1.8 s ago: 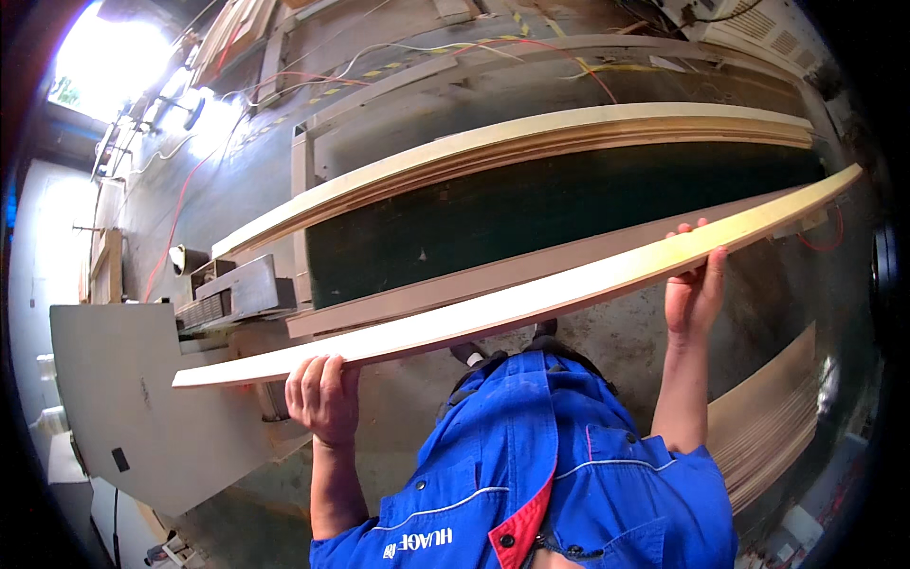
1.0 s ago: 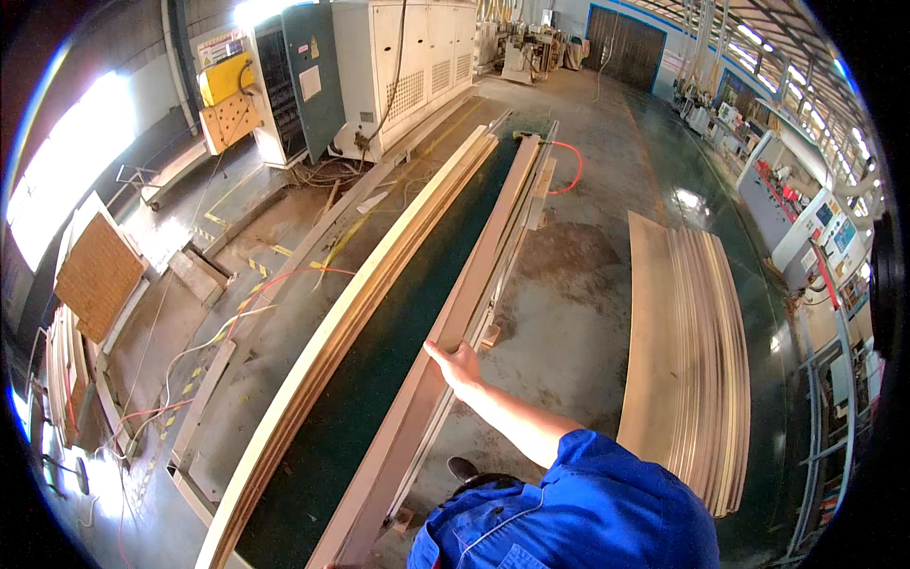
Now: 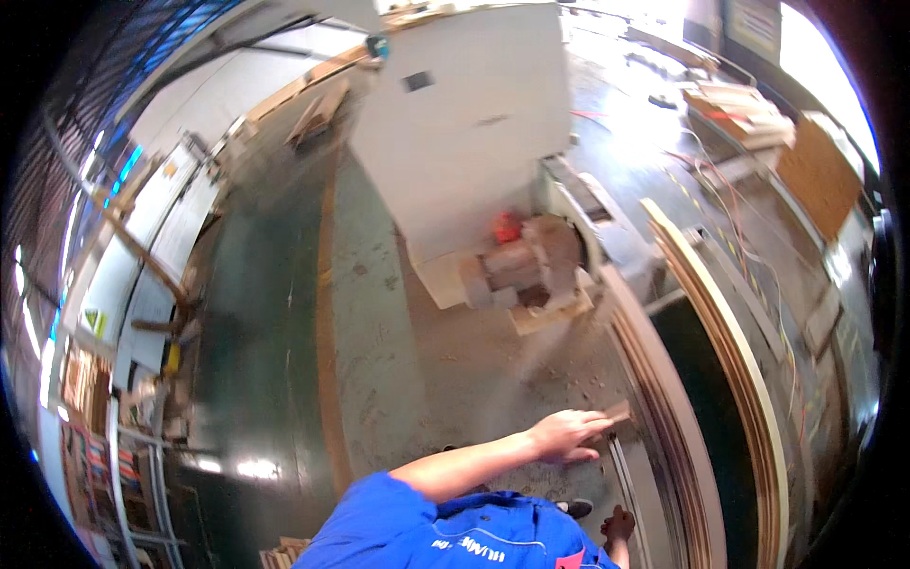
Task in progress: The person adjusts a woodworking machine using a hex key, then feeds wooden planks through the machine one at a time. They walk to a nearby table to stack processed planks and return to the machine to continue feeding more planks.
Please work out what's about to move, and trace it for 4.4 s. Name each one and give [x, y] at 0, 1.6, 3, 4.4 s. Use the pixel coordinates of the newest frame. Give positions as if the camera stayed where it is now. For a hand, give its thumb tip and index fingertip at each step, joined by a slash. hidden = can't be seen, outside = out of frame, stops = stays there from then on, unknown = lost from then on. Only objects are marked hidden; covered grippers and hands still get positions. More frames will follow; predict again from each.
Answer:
silver L-shaped socket wrench: hidden [379, 102] [414, 79] [404, 102]
left hand: [593, 458]/[609, 421] [271, 184]/[272, 184] [392, 77]/[395, 76] [412, 121]/[415, 121]
right hand: [620, 505]/[615, 513] [359, 151]/[363, 154] [410, 102]/[411, 106] [392, 122]/[391, 125]

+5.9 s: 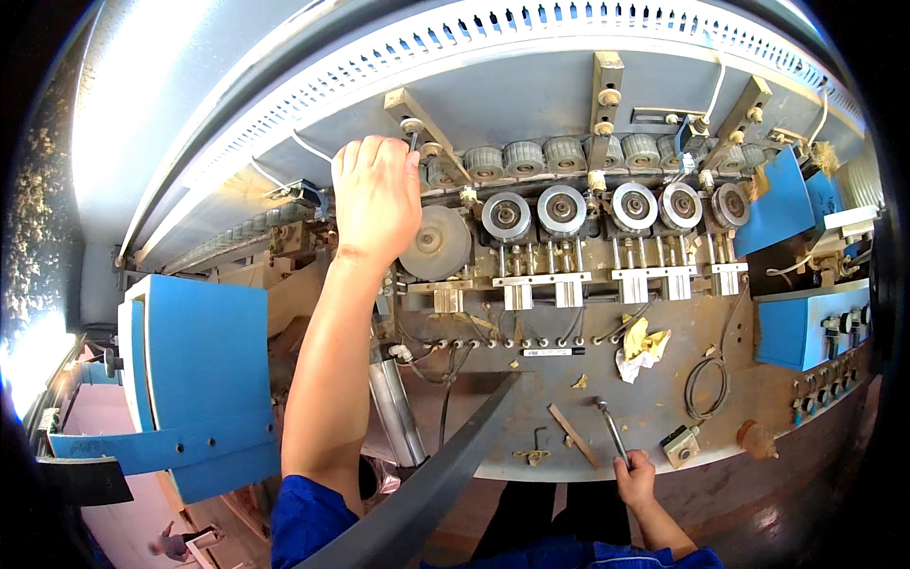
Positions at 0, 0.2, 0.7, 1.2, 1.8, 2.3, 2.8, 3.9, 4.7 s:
silver L-shaped socket wrench: [614, 432] [610, 433] [613, 434] [617, 431] [616, 428] [613, 423] [648, 421] [522, 341] [493, 276]
left hand: [412, 158]/[403, 153] [411, 157]/[400, 156] [417, 143]/[403, 152] [403, 138]/[423, 169] [443, 165]/[421, 178] [438, 159]/[429, 183] [432, 149]/[440, 180] [432, 150]/[439, 183] [433, 156]/[441, 190]
right hand: [617, 459]/[625, 463] [614, 460]/[621, 463] [615, 460]/[622, 461] [618, 458]/[625, 459] [620, 455]/[626, 458] [616, 455]/[622, 458] [619, 445]/[627, 447] [539, 386]/[528, 403] [512, 305]/[499, 317]

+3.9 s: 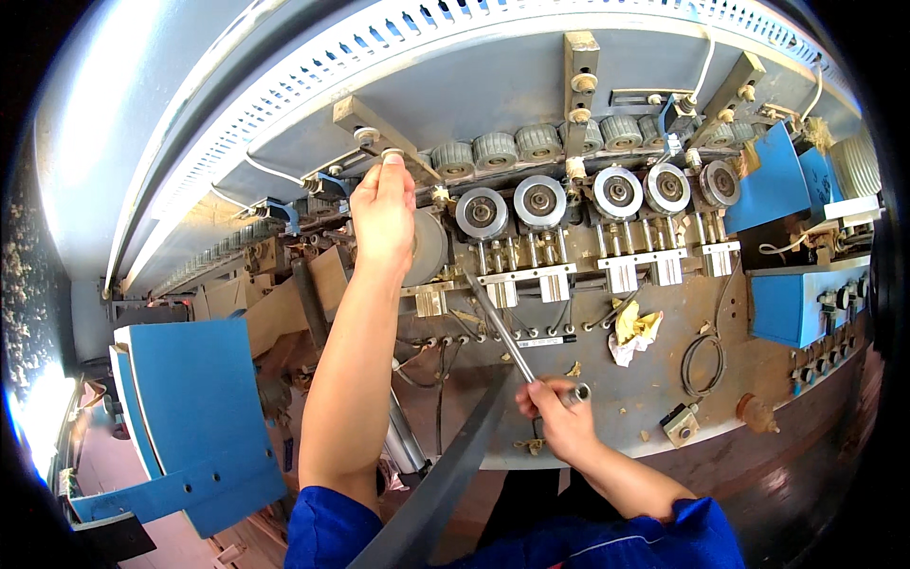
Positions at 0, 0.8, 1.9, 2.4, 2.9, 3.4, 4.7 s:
silver L-shaped socket wrench: [509, 341] [473, 276] [530, 357] [552, 375] [561, 377] [563, 380] [564, 390]
long black hex key: hidden hidden hidden hidden hidden [396, 162] [421, 146]
left hand: [395, 155]/[406, 189] [396, 160]/[409, 196] [405, 166]/[384, 187] [369, 148]/[385, 173] [359, 154]/[390, 175] [344, 157]/[385, 166] [352, 157]/[382, 147]
right hand: [530, 386]/[520, 404] [495, 305]/[483, 319] [564, 411]/[555, 423] [584, 425]/[580, 441] [593, 428]/[589, 443] [594, 430]/[588, 444] [595, 439]/[591, 454]

